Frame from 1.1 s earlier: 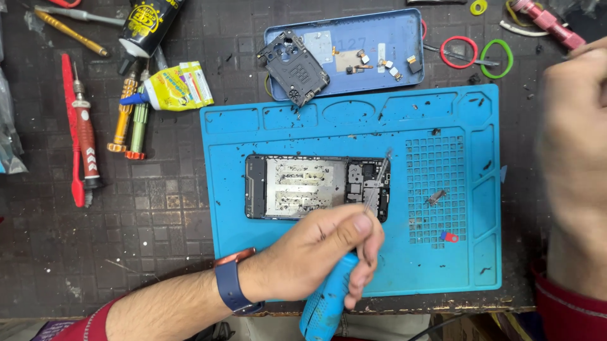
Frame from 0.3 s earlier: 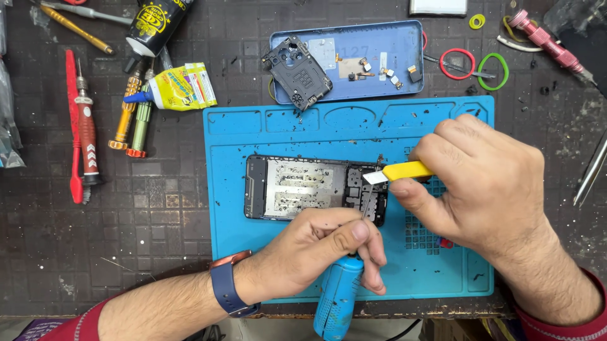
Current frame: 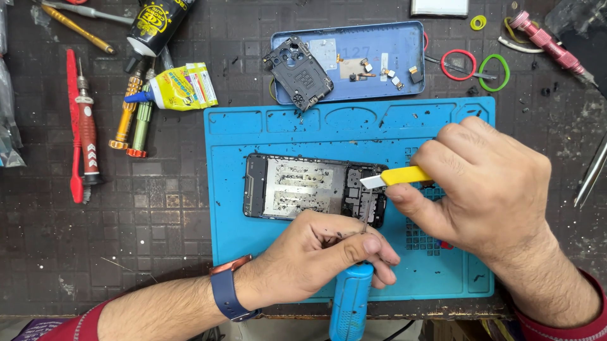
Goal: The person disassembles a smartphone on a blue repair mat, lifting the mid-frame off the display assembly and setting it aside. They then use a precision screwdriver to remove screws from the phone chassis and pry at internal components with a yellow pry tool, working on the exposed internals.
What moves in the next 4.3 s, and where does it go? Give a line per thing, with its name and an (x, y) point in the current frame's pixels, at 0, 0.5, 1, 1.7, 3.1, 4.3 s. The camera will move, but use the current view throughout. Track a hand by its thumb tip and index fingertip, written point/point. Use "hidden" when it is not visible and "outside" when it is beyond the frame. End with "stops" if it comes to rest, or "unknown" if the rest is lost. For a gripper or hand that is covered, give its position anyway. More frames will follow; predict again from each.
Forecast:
blue electric rotary tool with thin metal tip: (351, 297) (349, 303) (350, 300) (352, 302) (347, 303) (334, 304)
yellow utility knife: (408, 174) (566, 45) (406, 173) (536, 68) (424, 156) (534, 136)
left hand: (373, 242)/(389, 263) (373, 246)/(385, 274) (372, 242)/(384, 268) (372, 244)/(380, 277) (368, 241)/(371, 282) (368, 237)/(373, 278)
right hand: (379, 184)/(431, 171) (449, 128)/(512, 127) (375, 192)/(435, 170) (452, 118)/(504, 122) (385, 184)/(377, 181) (457, 136)/(469, 129)

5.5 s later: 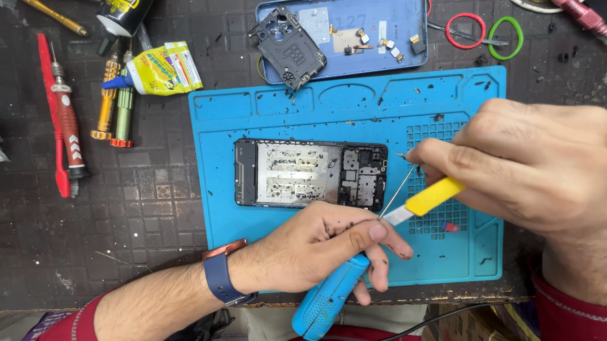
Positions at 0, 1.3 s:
blue electric rotary tool with thin metal tip: (332, 294) (349, 289)
yellow utility knife: (434, 195) (409, 156)
left hand: (376, 225)/(404, 254) (373, 231)/(397, 244)
right hand: (430, 180)/(419, 145) (385, 164)/(422, 140)

